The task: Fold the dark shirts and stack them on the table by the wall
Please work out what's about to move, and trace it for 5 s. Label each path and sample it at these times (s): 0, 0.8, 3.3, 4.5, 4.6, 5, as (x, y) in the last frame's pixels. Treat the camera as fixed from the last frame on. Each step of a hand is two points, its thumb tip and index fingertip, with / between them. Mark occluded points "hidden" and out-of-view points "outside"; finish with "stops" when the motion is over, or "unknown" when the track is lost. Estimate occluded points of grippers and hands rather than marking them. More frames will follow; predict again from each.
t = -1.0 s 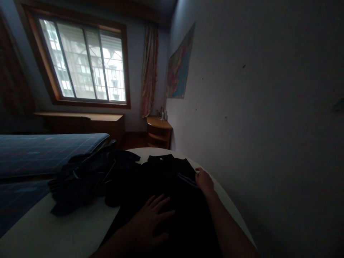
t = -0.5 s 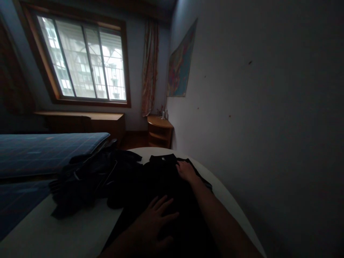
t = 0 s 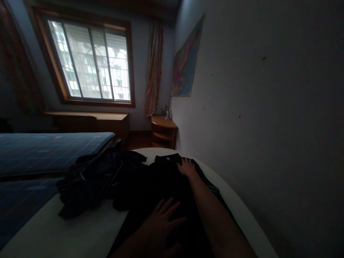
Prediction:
black shirt with striped sleeves: (175, 195) (172, 195) (175, 216) (178, 210) (179, 210) (176, 207)
left hand: (175, 255)/(188, 220) (177, 254)/(191, 216) outside (175, 204)/(174, 189) (176, 204)/(173, 186) (168, 175)/(160, 166)
right hand: (178, 163)/(183, 159) (160, 162)/(168, 157) (209, 186)/(206, 180) (210, 183)/(208, 177) (210, 184)/(207, 179) (211, 186)/(208, 182)

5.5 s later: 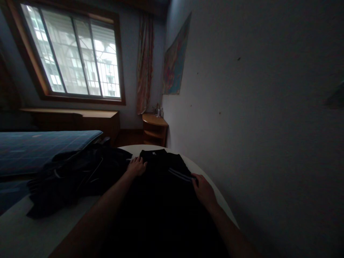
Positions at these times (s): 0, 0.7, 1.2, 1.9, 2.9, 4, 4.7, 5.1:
black shirt with striped sleeves: (159, 197) (158, 198) (159, 204) (152, 206) (149, 209) (150, 210) (150, 190) (149, 189)
left hand: (146, 163)/(143, 159) (156, 165)/(153, 161) (175, 182)/(175, 173) (167, 171)/(171, 166) (166, 178)/(167, 162) (163, 185)/(166, 178) stops
right hand: (193, 178)/(190, 174) (193, 178)/(191, 174) (193, 179)/(193, 172) (173, 195)/(165, 180) outside/(164, 218) (170, 198)/(169, 203) (177, 155)/(174, 152) (174, 151)/(172, 150)

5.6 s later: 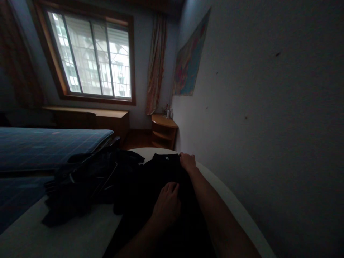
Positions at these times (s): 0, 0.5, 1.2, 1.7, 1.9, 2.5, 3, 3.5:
black shirt with striped sleeves: (161, 197) (162, 197) (163, 200) (164, 200) (165, 200) (168, 211) (166, 206) (165, 201)
left hand: (175, 200)/(180, 186) (175, 199)/(178, 185) (170, 192)/(172, 183) (169, 190)/(174, 190) (170, 189)/(174, 191) (165, 190)/(169, 186) (159, 206)/(159, 189) (158, 189)/(155, 176)
right hand: (181, 156)/(180, 157) (180, 162)/(180, 158) (176, 164)/(180, 159) (177, 165)/(179, 159) (175, 165)/(179, 160) (172, 179)/(175, 172) (175, 171)/(177, 166) (176, 166)/(177, 161)

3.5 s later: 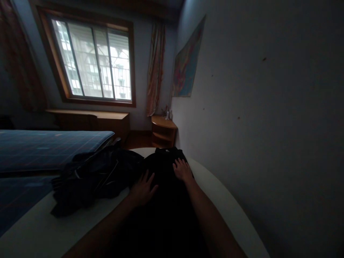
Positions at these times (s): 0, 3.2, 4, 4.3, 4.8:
black shirt with striped sleeves: (163, 197) (170, 222) (174, 219) (169, 216) (172, 207)
left hand: (156, 185)/(154, 174) outside (166, 226)/(167, 203) (141, 196)/(140, 190) (142, 199)/(144, 203)
right hand: (174, 164)/(176, 160) (184, 187)/(184, 179) (176, 185)/(180, 180) (164, 179)/(168, 174) (144, 175)/(141, 174)

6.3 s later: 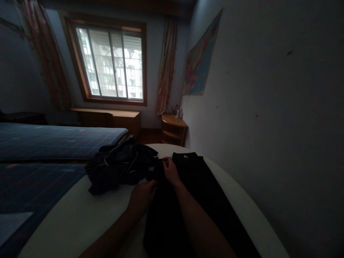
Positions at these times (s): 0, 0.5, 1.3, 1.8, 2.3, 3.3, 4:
left hand: (154, 187)/(158, 186) (151, 184)/(154, 183) (162, 191)/(163, 184) (159, 188)/(161, 179) (145, 174)/(144, 164) (150, 181)/(147, 164) (148, 179)/(151, 166)
right hand: (163, 161)/(162, 160) (160, 163)/(159, 159) (163, 169)/(160, 169) (161, 154)/(157, 152) (158, 158)/(153, 151) (163, 165)/(166, 160) (164, 184)/(164, 180)

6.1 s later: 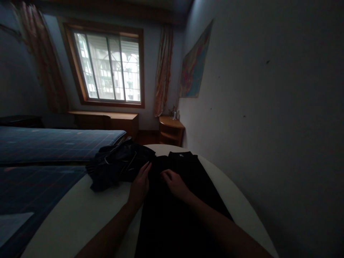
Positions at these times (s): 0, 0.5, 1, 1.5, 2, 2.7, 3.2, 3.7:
black shirt with striped sleeves: (178, 199) (178, 196) (178, 193) (179, 193) (178, 192) (179, 194) (185, 193) (189, 190)
left hand: (145, 177)/(151, 163) (157, 186)/(167, 179) (148, 187)/(156, 177) (149, 184)/(157, 182) (153, 181)/(154, 182) (152, 180)/(155, 176) (156, 182)/(161, 176) (153, 183)/(161, 179)
right hand: (163, 174)/(159, 176) (161, 159)/(162, 162) unknown

